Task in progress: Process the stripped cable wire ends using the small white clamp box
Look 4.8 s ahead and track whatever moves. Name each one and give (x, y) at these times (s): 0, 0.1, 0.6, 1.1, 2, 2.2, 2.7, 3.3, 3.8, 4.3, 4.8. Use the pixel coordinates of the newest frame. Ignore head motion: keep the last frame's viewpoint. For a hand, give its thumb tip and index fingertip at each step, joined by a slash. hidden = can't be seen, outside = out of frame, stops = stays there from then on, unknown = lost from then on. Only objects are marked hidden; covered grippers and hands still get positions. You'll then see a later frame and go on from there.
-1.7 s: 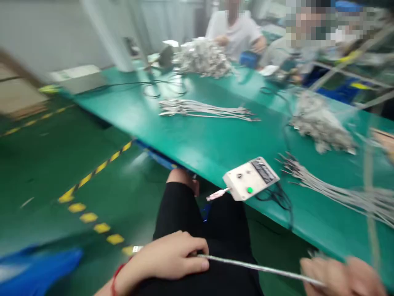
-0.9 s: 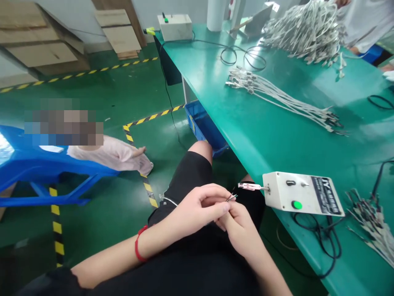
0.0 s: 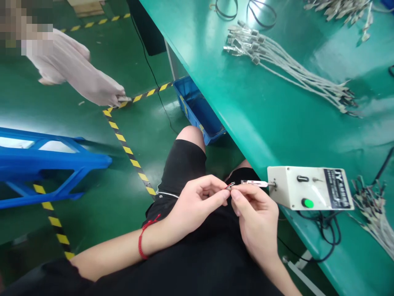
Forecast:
white cable with stripped colored wire ends: (175, 196) (176, 195) (182, 191) (180, 190) (192, 184) stops
left hand: (232, 191)/(230, 193) (232, 192)/(229, 192) (233, 185)/(228, 187) (236, 179)/(233, 181) (239, 181)/(232, 185) (241, 181)/(233, 185) (241, 182)/(233, 185) (239, 182)/(233, 186) stops
right hand: (234, 192)/(234, 190) (234, 193)/(235, 191) (262, 185)/(245, 189) (261, 184)/(249, 186) (263, 184)/(253, 179) (263, 184)/(254, 179) (263, 184)/(254, 179) (263, 185)/(254, 180) (264, 185)/(253, 179) (264, 187)/(249, 179) (264, 185)/(253, 179)

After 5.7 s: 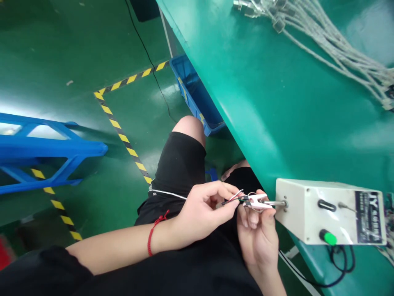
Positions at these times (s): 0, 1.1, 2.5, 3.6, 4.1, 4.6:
white cable with stripped colored wire ends: (182, 197) (176, 210) (174, 216) (177, 200) (180, 198) (181, 198)
left hand: (240, 203)/(235, 208) (234, 212)/(225, 218) (238, 245)/(242, 244) (235, 202)/(232, 202) (240, 204)/(235, 206) (240, 203)/(236, 206)
right hand: (272, 205)/(256, 193) (251, 243)/(253, 231) (242, 237)/(247, 236) (268, 203)/(258, 198) stops

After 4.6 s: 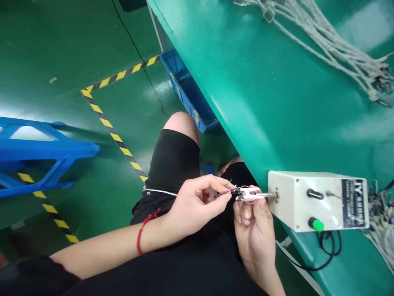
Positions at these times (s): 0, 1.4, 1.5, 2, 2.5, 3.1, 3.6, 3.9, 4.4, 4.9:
white cable with stripped colored wire ends: (172, 194) (173, 194) (172, 195) (167, 201) (168, 209) (169, 210) (166, 201) (169, 196) (171, 193) (173, 193)
left hand: (232, 196)/(228, 199) (230, 198)/(228, 199) (231, 198)/(229, 199) (226, 223)/(226, 224) (231, 236)/(226, 236) (234, 238)/(225, 235) (229, 201)/(223, 200) (230, 193)/(229, 192) (230, 195)/(228, 194) (232, 196)/(229, 198)
right hand: (260, 195)/(249, 192) (286, 226)/(319, 224) (284, 231)/(330, 232) (232, 224)/(233, 216) (234, 224)/(234, 220) (234, 226)/(232, 214) (270, 200)/(244, 201) (260, 197)/(252, 185) (265, 195)/(254, 188) (265, 195)/(255, 189)

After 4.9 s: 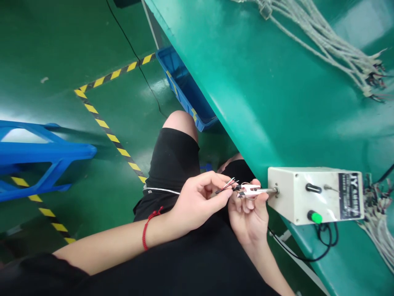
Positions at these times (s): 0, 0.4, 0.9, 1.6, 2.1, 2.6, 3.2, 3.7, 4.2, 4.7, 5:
white cable with stripped colored wire ends: (175, 192) (175, 192) (174, 195) (170, 201) (172, 205) (173, 202) (172, 192) stops
left hand: (233, 192)/(230, 194) (234, 194)/(231, 196) (232, 193)/(227, 194) (228, 205)/(222, 206) (235, 224)/(230, 226) (234, 219)/(229, 219) (228, 191)/(228, 189) (233, 194)/(230, 195) stops
right hand: (265, 191)/(255, 185) (258, 201)/(241, 189) (285, 217)/(325, 221) (237, 226)/(237, 215) (239, 217)/(238, 218) (238, 214)/(238, 215) (261, 192)/(248, 181) (261, 192)/(250, 182) (261, 193)/(250, 182) (278, 229)/(283, 223) (295, 222)/(323, 220)

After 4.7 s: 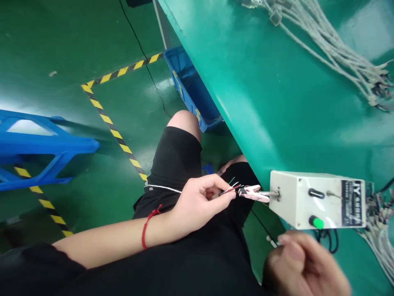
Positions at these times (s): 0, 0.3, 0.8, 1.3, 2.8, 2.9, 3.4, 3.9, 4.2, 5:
left hand: (237, 195)/(232, 197) (237, 195)/(232, 196) (237, 195)/(231, 196) (230, 208)/(225, 207) (231, 214)/(230, 214) (230, 215)/(231, 215) (230, 213)/(229, 214) (233, 200)/(232, 198) (232, 193)/(230, 191) (235, 193)/(232, 192)
right hand: (278, 233)/(284, 227) (295, 226)/(324, 226) (305, 233)/(326, 227) (233, 212)/(233, 208) (233, 214)/(237, 210) (232, 215)/(238, 211) (237, 213)/(241, 209) (267, 197)/(254, 183) (265, 193)/(256, 188) (265, 193)/(255, 187)

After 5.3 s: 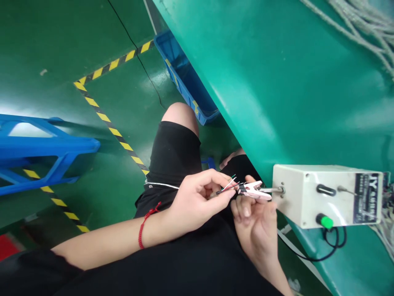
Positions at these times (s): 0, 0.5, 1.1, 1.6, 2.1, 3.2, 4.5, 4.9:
white cable with stripped colored wire ends: (174, 187) (174, 189) (169, 197) (169, 201) (172, 204) (168, 192) (172, 186) (172, 189)
left hand: (237, 194)/(233, 192) (235, 194)/(230, 193) (233, 215)/(227, 212) (233, 223)/(228, 221) (237, 235)/(229, 229) (231, 190)/(226, 191) (236, 190)/(227, 193) (238, 191)/(227, 196)
right hand: (270, 204)/(248, 188) (289, 219)/(330, 221) (237, 217)/(238, 210) (237, 216)/(238, 212) (235, 214)/(236, 212) (261, 194)/(238, 194) (269, 191)/(251, 178) (261, 215)/(260, 200)

